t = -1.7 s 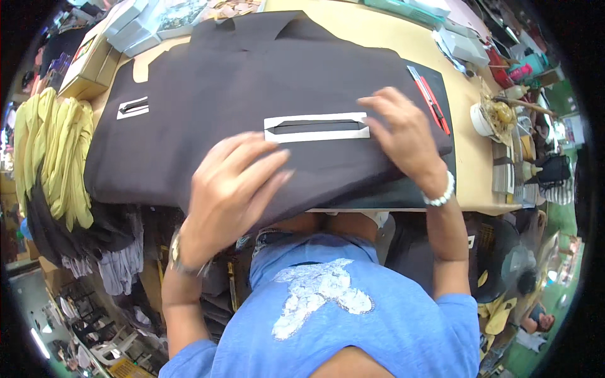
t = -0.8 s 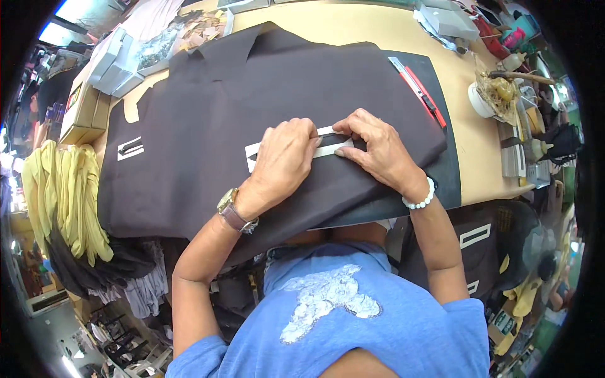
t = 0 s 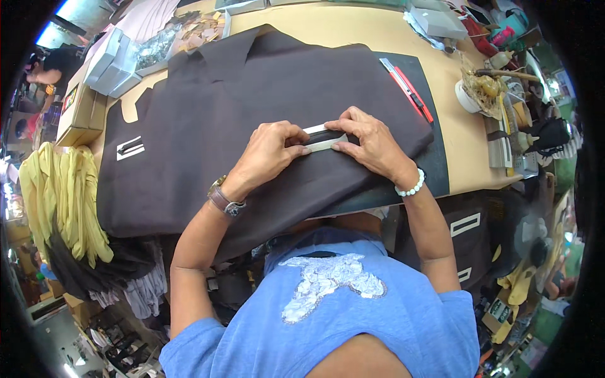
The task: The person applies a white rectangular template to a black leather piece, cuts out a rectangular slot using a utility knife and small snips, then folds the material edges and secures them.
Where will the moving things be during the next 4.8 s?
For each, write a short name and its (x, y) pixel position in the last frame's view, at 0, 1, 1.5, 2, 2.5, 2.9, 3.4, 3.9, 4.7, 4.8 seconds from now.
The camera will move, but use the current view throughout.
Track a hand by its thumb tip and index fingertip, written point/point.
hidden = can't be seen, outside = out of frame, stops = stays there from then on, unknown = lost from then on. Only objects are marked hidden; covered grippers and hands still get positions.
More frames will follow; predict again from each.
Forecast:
black leather piece with white slot frame: (288, 132) (276, 146) (272, 146) (269, 148) (265, 150) (266, 150) (277, 132) (264, 135) (168, 183) (153, 195)
red utility knife: (408, 91) (408, 91) (408, 91) (408, 91) (408, 91) (408, 91) (393, 73) (406, 96) stops
left hand: (306, 149)/(306, 136) (289, 157)/(283, 151) (277, 160)/(270, 154) (278, 160)/(269, 153) (262, 163)/(249, 148) (262, 168)/(248, 150) (205, 187)/(186, 179) (200, 190)/(191, 183) (109, 240)/(105, 233) (107, 267)/(104, 261)
right hand: (338, 146)/(331, 127) (329, 136)/(331, 97) (317, 142)/(313, 101) (294, 147)/(283, 110) (272, 156)/(255, 126) (270, 153)/(258, 113) (380, 77)/(384, 61) (323, 103)/(318, 93) (316, 108)/(302, 84) (273, 157)/(251, 135)

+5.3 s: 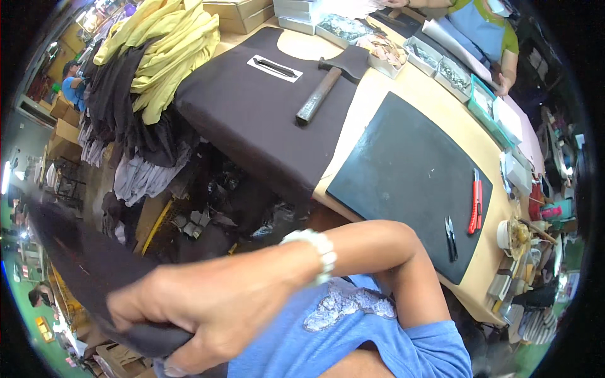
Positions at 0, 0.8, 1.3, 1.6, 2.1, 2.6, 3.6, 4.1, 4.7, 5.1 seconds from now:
black leather piece with white slot frame: (99, 274) (265, 119) (268, 103) (240, 130) (205, 218) (272, 121) (267, 115) (269, 113) (269, 113) (271, 108)
left hand: (64, 204)/(61, 202) (198, 41)/(197, 42) (192, 61)/(191, 59) (75, 149)/(70, 152) (103, 189)/(96, 190) (200, 45)/(200, 40) (244, 67)/(228, 58) (275, 69)/(267, 59) (292, 73)/(273, 58) unknown
right hand: (178, 341)/(145, 303) (363, 81)/(366, 66) (361, 67)/(375, 56) (357, 64)/(369, 34) (302, 197)/(284, 144) (369, 65)/(382, 57) (357, 62)/(374, 55) (354, 61)/(374, 53) (363, 57)/(372, 50) (355, 82)/(354, 55)

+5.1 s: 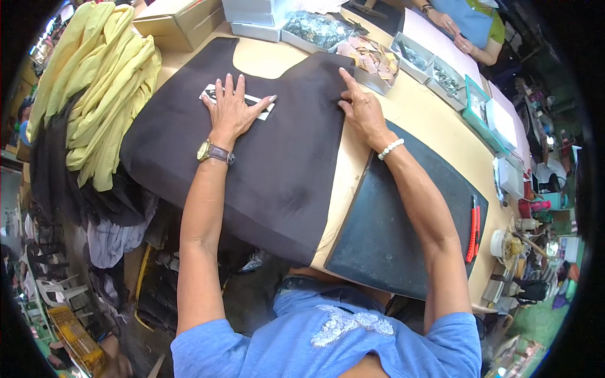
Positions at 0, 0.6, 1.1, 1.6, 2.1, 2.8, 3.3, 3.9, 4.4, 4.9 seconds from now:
black leather piece with white slot frame: hidden hidden hidden hidden (427, 355) (427, 355) (421, 354) (427, 359) (490, 336) (348, 359)
hammer: hidden (314, 118) (303, 105) (308, 122) stops
right hand: (345, 103)/(343, 69) (361, 89)/(369, 52) (349, 90)/(351, 71) (363, 151)/(382, 115) (447, 331)/(466, 322) (424, 346)/(430, 348) (423, 342)/(429, 341) (450, 350)/(449, 351) (466, 304)/(478, 312) (416, 342)/(439, 323)

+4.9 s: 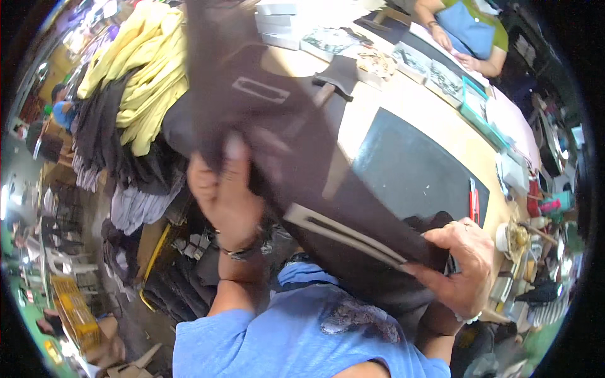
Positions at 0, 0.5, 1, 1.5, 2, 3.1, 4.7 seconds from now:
black leather piece with white slot frame: (302, 180) (131, 262) (316, 188) (368, 188) (358, 190) (372, 207) (372, 207)
red utility knife: (474, 202) (474, 202) (474, 202) (474, 202) (474, 202) (475, 212) (424, 187)
right hand: (399, 272)/(420, 242) outside/(186, 355) (423, 237)/(429, 233) (455, 248)/(476, 239) (450, 282)/(467, 269) (471, 235)/(482, 230) (426, 208)/(428, 184)

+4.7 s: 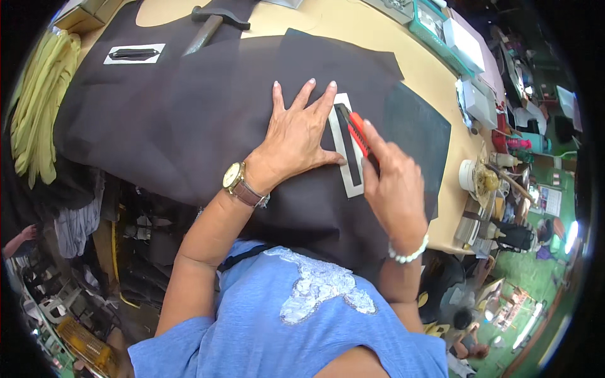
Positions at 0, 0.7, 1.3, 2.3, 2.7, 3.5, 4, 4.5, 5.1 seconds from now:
black leather piece with white slot frame: (298, 151) (298, 151) (298, 151) (292, 148) (292, 155) (305, 168) (306, 171) (313, 169) (315, 170)
red utility knife: (359, 135) (365, 154) (373, 203) (437, 158) stops
small black snips: (415, 201) (415, 201) (415, 201) (409, 196) (391, 176) (346, 196) (356, 197) (362, 190) (355, 184)
left hand: (338, 157)/(331, 84) (344, 158)/(332, 85) (339, 157)/(331, 85) (234, 85)/(215, 98) (258, 100)/(263, 106) (344, 136)/(328, 126) (345, 134)/(315, 127) (348, 138)/(337, 125) (346, 143)/(334, 131)
right hand: (366, 159)/(367, 127) (378, 179)/(374, 148) (380, 229)/(381, 196) (404, 202)/(412, 192) (398, 167)/(392, 155) (353, 190)/(338, 174) (365, 188)/(351, 181) (374, 179)/(362, 185) (371, 171)/(360, 177)

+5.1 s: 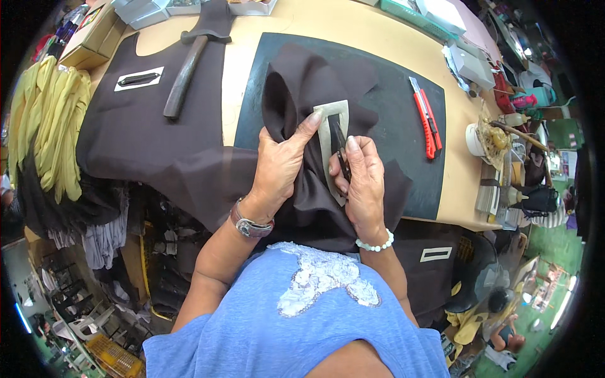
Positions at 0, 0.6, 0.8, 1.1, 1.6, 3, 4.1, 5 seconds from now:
black leather piece with white slot frame: (314, 156) (315, 157) (319, 157) (320, 162) (320, 162) (337, 159) (335, 159) (284, 130)
small black snips: (341, 154) (347, 164) (351, 163) (353, 163) (351, 154) (363, 168) (376, 184) hidden
left hand: (317, 114)/(312, 109) (318, 111)/(314, 111) (328, 119)/(325, 114) (336, 130)/(332, 117) (335, 124)/(332, 122) (351, 135)/(350, 127) (359, 131)/(358, 133) (265, 73)/(229, 46)
right hand: (353, 139)/(346, 148) (355, 145)/(350, 151) (359, 146)/(354, 153) (362, 147)/(359, 151) (354, 149)/(357, 152) (373, 161)/(368, 162) (375, 165)/(373, 145) (358, 185)/(362, 166)

